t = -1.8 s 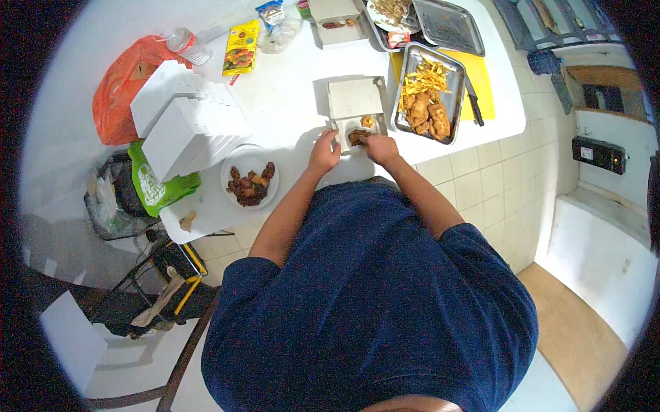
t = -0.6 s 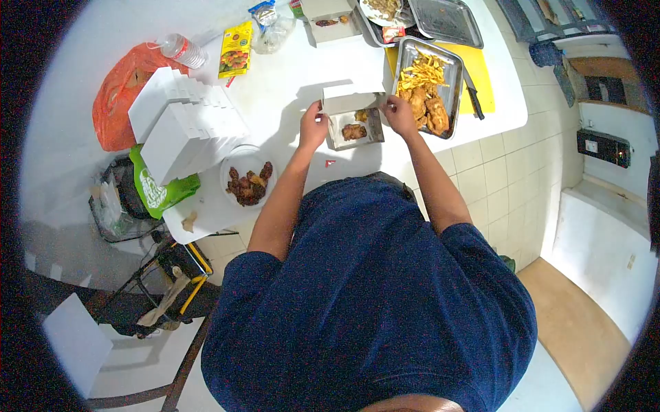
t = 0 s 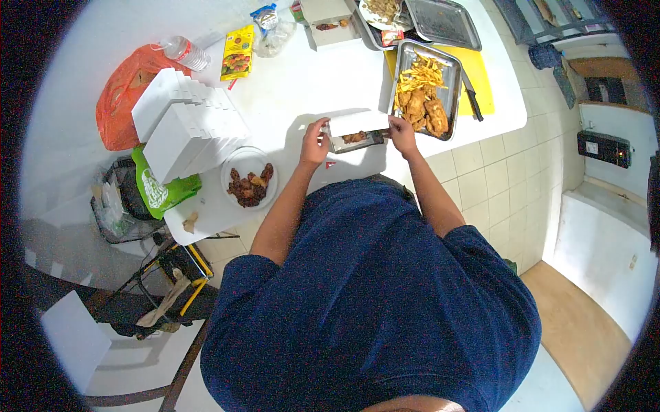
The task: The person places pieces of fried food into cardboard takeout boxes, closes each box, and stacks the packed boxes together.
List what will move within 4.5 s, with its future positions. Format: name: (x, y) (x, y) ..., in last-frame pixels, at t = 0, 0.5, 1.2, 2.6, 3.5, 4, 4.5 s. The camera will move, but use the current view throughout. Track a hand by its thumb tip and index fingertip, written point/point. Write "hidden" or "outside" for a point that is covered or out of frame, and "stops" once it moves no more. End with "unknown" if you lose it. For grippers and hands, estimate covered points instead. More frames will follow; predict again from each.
white cardboard takeout box: (357, 132) (355, 123) (355, 130) (351, 129) (350, 127) (342, 100) (342, 63)
left hand: (326, 136)/(327, 118) (319, 104)/(324, 109) (323, 110)/(321, 119) (336, 137)/(333, 143) (336, 142)/(325, 140) (331, 122)/(318, 119) (334, 95)/(322, 88)
right hand: (388, 123)/(385, 119) (392, 100)/(387, 111) (384, 108)/(383, 117) (373, 136)/(378, 141) (373, 136)/(379, 142) (362, 119)/(369, 120) (364, 91)/(373, 90)

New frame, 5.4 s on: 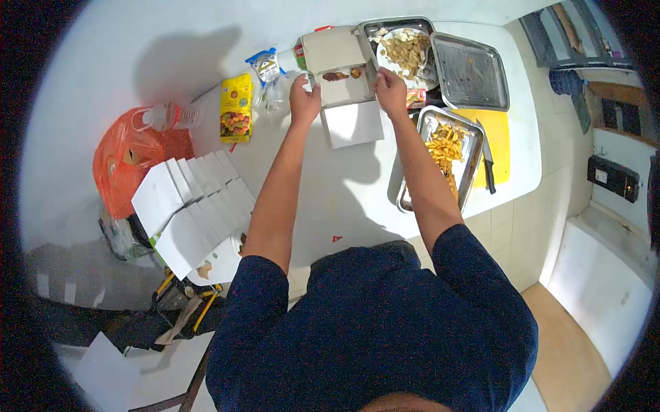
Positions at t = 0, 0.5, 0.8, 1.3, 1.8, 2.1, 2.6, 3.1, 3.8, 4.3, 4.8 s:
white cardboard takeout box: (339, 68) (340, 69) (346, 85) (345, 80) (345, 87) (345, 84) (342, 83) (344, 89) (342, 92) stops
left hand: (319, 87)/(305, 76) (318, 62)/(295, 57) (286, 81)/(309, 77) (311, 69)/(312, 70) (314, 73)/(315, 74) (309, 72)/(312, 72) (311, 67)/(310, 71) (320, 84)/(314, 84) (317, 80)/(315, 82) (313, 84)/(313, 86) (311, 82)/(311, 85)
right hand: (378, 76)/(379, 72) (371, 50)/(371, 49) (393, 58)/(374, 69) (372, 64)/(370, 69) (373, 66)/(371, 67) (370, 59)/(371, 66) (368, 56)/(372, 64) (369, 71)/(369, 76) (367, 69)/(370, 74) (364, 74)/(368, 80) (363, 69)/(370, 82)

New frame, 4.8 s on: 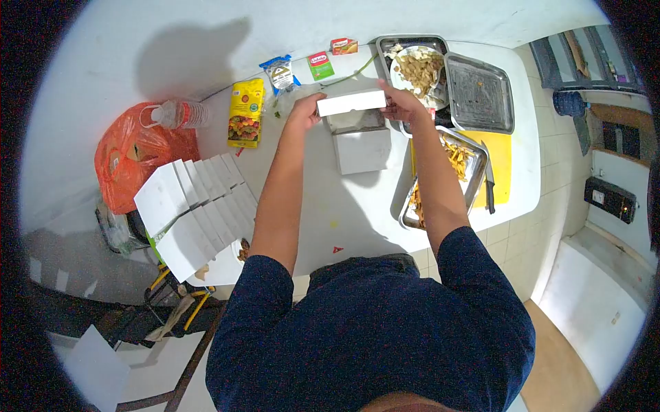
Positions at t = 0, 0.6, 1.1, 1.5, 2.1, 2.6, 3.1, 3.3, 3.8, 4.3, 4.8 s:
white cardboard takeout box: (353, 109) (354, 103) (353, 97) (351, 106) (354, 111) (351, 109) (347, 102) (346, 102) (345, 102) (359, 107) (365, 150)
left hand: (325, 93)/(324, 97) (315, 91)/(323, 92) (328, 103)/(323, 83) (316, 108)/(323, 90) (313, 92)/(321, 102) (336, 114)/(319, 104) (336, 116)/(326, 115) (333, 113)/(327, 114) (334, 115)/(327, 115) (344, 125)/(334, 123) (347, 168)/(337, 160)
right hand: (377, 85)/(383, 99) (380, 99)/(378, 86) (386, 97)/(381, 80) (386, 102)/(377, 89) (381, 90)/(379, 105) (369, 111)/(380, 97) (368, 107)/(380, 110) (367, 107)/(378, 115) (371, 109)/(376, 112) (388, 115)/(392, 116) (391, 161)/(393, 159)

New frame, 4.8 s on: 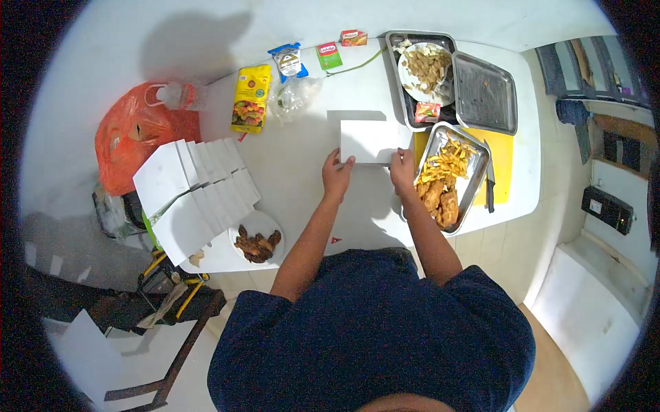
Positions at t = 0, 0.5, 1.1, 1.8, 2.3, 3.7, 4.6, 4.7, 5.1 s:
white cardboard takeout box: (369, 165) (362, 124) (361, 101) stops
white cardboard takeout box: (369, 141) (361, 102) (360, 79) stops
white cardboard takeout box: (179, 230) (179, 230) (179, 230) (179, 230) (179, 230) (179, 230) (282, 238) (311, 234) (347, 204)
metal tray of fries and fried chicken: (447, 177) (447, 177) (447, 177) (447, 179) (424, 184) (398, 187) (405, 189) stops
left hand: (351, 157)/(340, 150) (342, 117)/(332, 109) (344, 93)/(335, 86) (402, 208)/(399, 203) (381, 219)/(380, 220) (189, 275)/(186, 265) (265, 260)/(253, 245) (290, 245)/(279, 230) (330, 202)/(322, 190)
right hand: (394, 154)/(396, 152) (387, 120)/(391, 109) (389, 94)/(394, 82) (414, 195)/(414, 185) (409, 229)/(409, 218) (355, 226)/(358, 210) (371, 229)/(370, 216) (374, 228)/(373, 215) (375, 225)/(375, 212)

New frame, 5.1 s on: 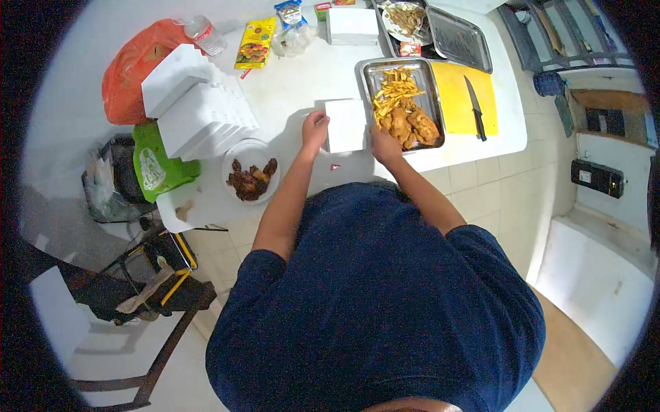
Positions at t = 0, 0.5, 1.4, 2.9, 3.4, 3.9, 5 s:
white cardboard takeout box: (345, 126) (346, 122) (338, 114) stops
left hand: (330, 119)/(321, 112) (349, 151)/(332, 115) (335, 137)/(327, 104) (299, 128)/(318, 134) (303, 123)/(297, 112) (307, 138)/(323, 96) (308, 95)/(310, 98)
right hand: (376, 142)/(374, 130) (355, 142)/(358, 139) (349, 126)/(349, 121) (352, 138)/(350, 109) (356, 109)/(351, 95) (363, 140)/(357, 109) (353, 115)/(347, 97)

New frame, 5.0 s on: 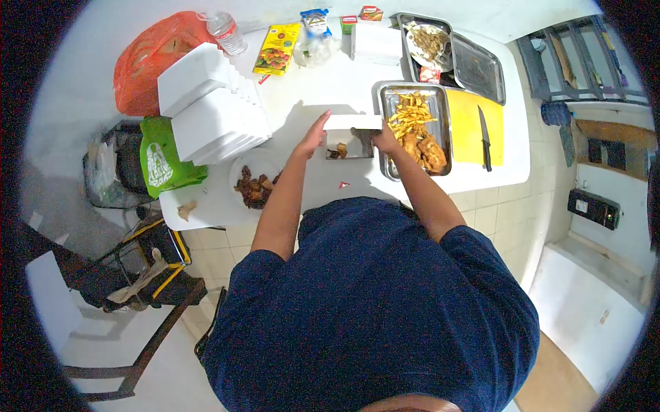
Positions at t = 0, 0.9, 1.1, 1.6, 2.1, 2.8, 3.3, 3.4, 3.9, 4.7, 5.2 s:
white cardboard takeout box: (351, 136) (345, 129) (344, 129) (342, 127) (345, 135) (352, 143) (351, 142) (350, 142) (352, 141) (348, 143) (340, 146)
small round fried nugget: hidden hidden hidden hidden hidden hidden hidden hidden (421, 175) (353, 155) (353, 155)
left hand: (328, 114)/(327, 114) (323, 127)/(320, 124) (324, 129)/(320, 127) (325, 151)/(319, 142) (330, 164)/(324, 152) (335, 169)/(331, 158) (337, 169)/(331, 157) (336, 170)/(331, 159) (338, 170)/(331, 158) (325, 142)/(320, 134) (312, 154)/(310, 147)
right hand: (368, 137)/(365, 118) (363, 127)/(372, 130) (363, 129)/(375, 129) (397, 142)/(402, 141) (404, 158)/(407, 155) (414, 166)/(418, 165) (424, 169)/(427, 167) (421, 170)/(425, 167) (407, 166)/(416, 162) (375, 129)/(381, 125) (368, 135)/(369, 132)

